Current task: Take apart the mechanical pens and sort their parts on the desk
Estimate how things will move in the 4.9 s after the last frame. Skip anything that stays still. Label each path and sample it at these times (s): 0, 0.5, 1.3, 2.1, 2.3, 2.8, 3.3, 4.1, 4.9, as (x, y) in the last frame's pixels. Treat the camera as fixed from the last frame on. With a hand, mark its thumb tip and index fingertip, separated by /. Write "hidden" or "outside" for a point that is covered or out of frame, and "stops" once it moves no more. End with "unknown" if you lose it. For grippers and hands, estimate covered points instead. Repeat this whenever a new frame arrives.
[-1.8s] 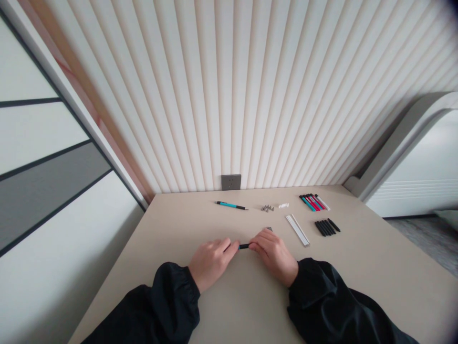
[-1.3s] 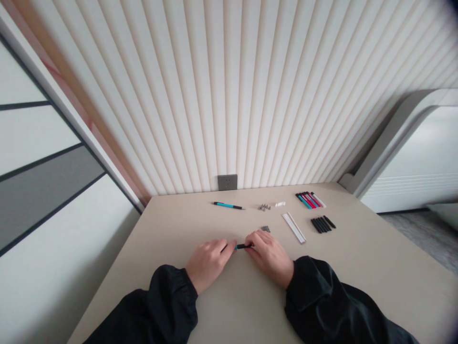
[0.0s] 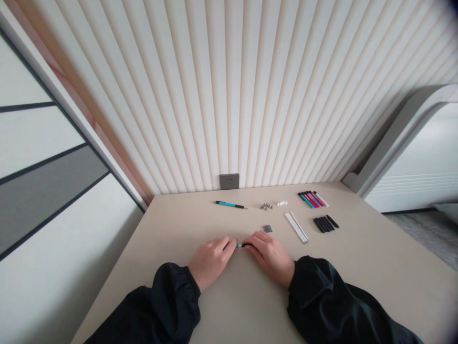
teal pen barrel: (238, 247) (227, 241) (223, 239) (223, 238) (223, 238) (222, 240) (223, 239) (222, 240) (226, 244)
black pen grip section: (248, 246) (256, 235) (267, 231) (287, 228) (286, 228) (312, 223) (333, 220) stops
small metal spring: hidden hidden (259, 232) (269, 228) stops
left hand: (227, 248)/(235, 241) (220, 248)/(239, 235) (217, 245)/(234, 233) (217, 246)/(234, 232) (217, 246)/(233, 232) (217, 245)/(234, 232) (217, 245)/(234, 232) (217, 246)/(234, 233) (220, 247)/(239, 237)
right hand: (249, 247)/(244, 247) (257, 238)/(250, 236) (269, 233)/(261, 231) (281, 225)/(284, 232) (280, 224)/(282, 232) (292, 218)/(287, 207) (339, 214)/(337, 210) (333, 215)/(329, 211) (268, 243)/(261, 234)

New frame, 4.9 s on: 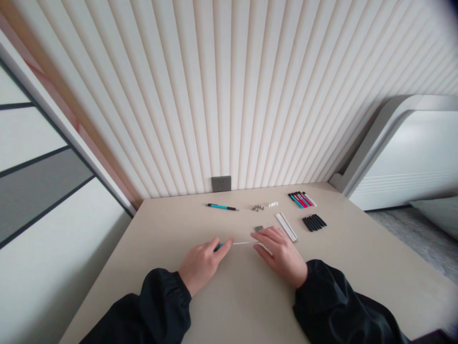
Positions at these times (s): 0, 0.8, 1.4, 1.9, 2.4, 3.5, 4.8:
white ink refill: (244, 243) (290, 221) (288, 223) (287, 222) (285, 221) hidden (284, 222)
right hand: (259, 245)/(252, 236) (295, 224)/(297, 233) (286, 227)/(285, 224) (285, 227)/(283, 223) (289, 226)/(283, 220) (275, 222)/(272, 213) (282, 224)/(279, 219)

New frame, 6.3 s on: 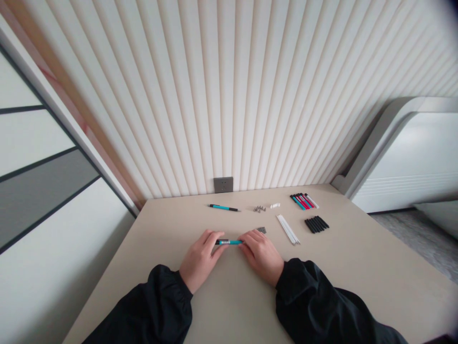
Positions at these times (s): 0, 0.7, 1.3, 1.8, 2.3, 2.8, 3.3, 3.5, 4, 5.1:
teal pen barrel: (230, 242) (231, 244) (230, 244) (226, 246) (227, 247) (228, 246) (228, 243) (228, 241) (226, 242) (238, 246)
small white plastic pen plunger: hidden hidden hidden (250, 244) hidden hidden hidden (281, 204) stops
left hand: (225, 245)/(224, 236) (223, 245)/(226, 239) (223, 248)/(227, 240) (222, 248)/(227, 241) (222, 248)/(228, 240) (223, 248)/(228, 240) (225, 249)/(230, 239) (226, 249)/(231, 235) (227, 247)/(231, 234) (230, 257)/(233, 253)
right hand: (240, 245)/(238, 245) (238, 252)/(235, 252) (240, 254)/(235, 244) (252, 247)/(248, 243) (253, 247)/(249, 250) (259, 235)/(249, 232) (288, 205)/(285, 205) (285, 206)/(282, 205) (285, 206)/(282, 198) (243, 246)/(239, 241)

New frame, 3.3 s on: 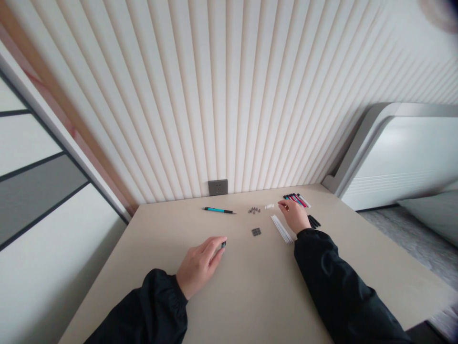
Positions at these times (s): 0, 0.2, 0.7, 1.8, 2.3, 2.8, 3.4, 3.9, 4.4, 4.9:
teal pen barrel: (223, 246) (224, 244) (221, 244) (233, 248) (318, 196) (305, 200) stops
teal pen with black grip: (219, 210) (219, 210) (219, 210) (219, 210) (219, 210) (219, 210) (219, 210) (219, 210) (217, 214) (212, 257)
left hand: (221, 252)/(225, 242) (222, 252)/(226, 238) (222, 250)/(227, 237) (226, 260)/(229, 256) (224, 256)/(229, 255) (224, 256)/(229, 255) (224, 256)/(229, 256) (224, 258)/(227, 260) stops
right hand: (282, 206)/(279, 206) (279, 207)/(276, 207) (279, 207)/(276, 200) (239, 248)/(235, 243) (314, 196)/(313, 199) (309, 199)/(307, 200) (307, 203)/(305, 201) (257, 209)/(252, 206) (229, 219)/(232, 221) (234, 253)/(230, 262)

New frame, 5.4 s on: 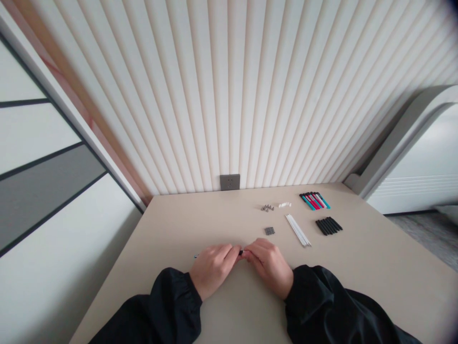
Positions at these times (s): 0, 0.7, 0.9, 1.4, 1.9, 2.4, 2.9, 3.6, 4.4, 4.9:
silver cone pen tip: hidden (244, 251) (244, 251) (252, 239) (258, 227) (265, 217) (273, 211) (271, 211) stops
left hand: (237, 256)/(240, 252) (233, 255)/(238, 250) (234, 256)/(238, 250) (234, 255)/(237, 252) (235, 256)/(238, 253) (225, 254)/(242, 243) (226, 254)/(242, 245) stops
right hand: (245, 253)/(244, 260) (244, 251)/(242, 253) (244, 253)/(242, 255) (245, 252)/(243, 252) (244, 253)/(243, 255) (269, 221)/(263, 220) (275, 213)/(272, 209) (274, 211)/(272, 211) stops

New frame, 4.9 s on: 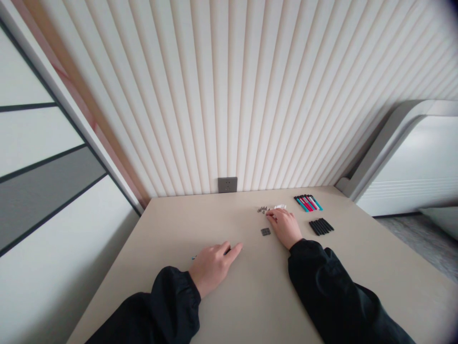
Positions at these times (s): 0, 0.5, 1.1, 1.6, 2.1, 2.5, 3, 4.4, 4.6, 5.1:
left hand: (226, 256)/(240, 246) (225, 256)/(240, 246) (229, 255)/(239, 246) (232, 252)/(233, 249) (231, 252)/(235, 245) (232, 253)/(238, 248) (224, 254)/(223, 252) (230, 249)/(221, 251) stops
right hand: (270, 215)/(267, 216) (269, 216)/(267, 216) (269, 212)/(269, 216) (243, 248)/(239, 246) (243, 248)/(242, 251) (244, 250)/(241, 254) (244, 250)/(241, 255) (239, 249)/(235, 243) (238, 249)/(235, 245) (240, 248)/(237, 247)

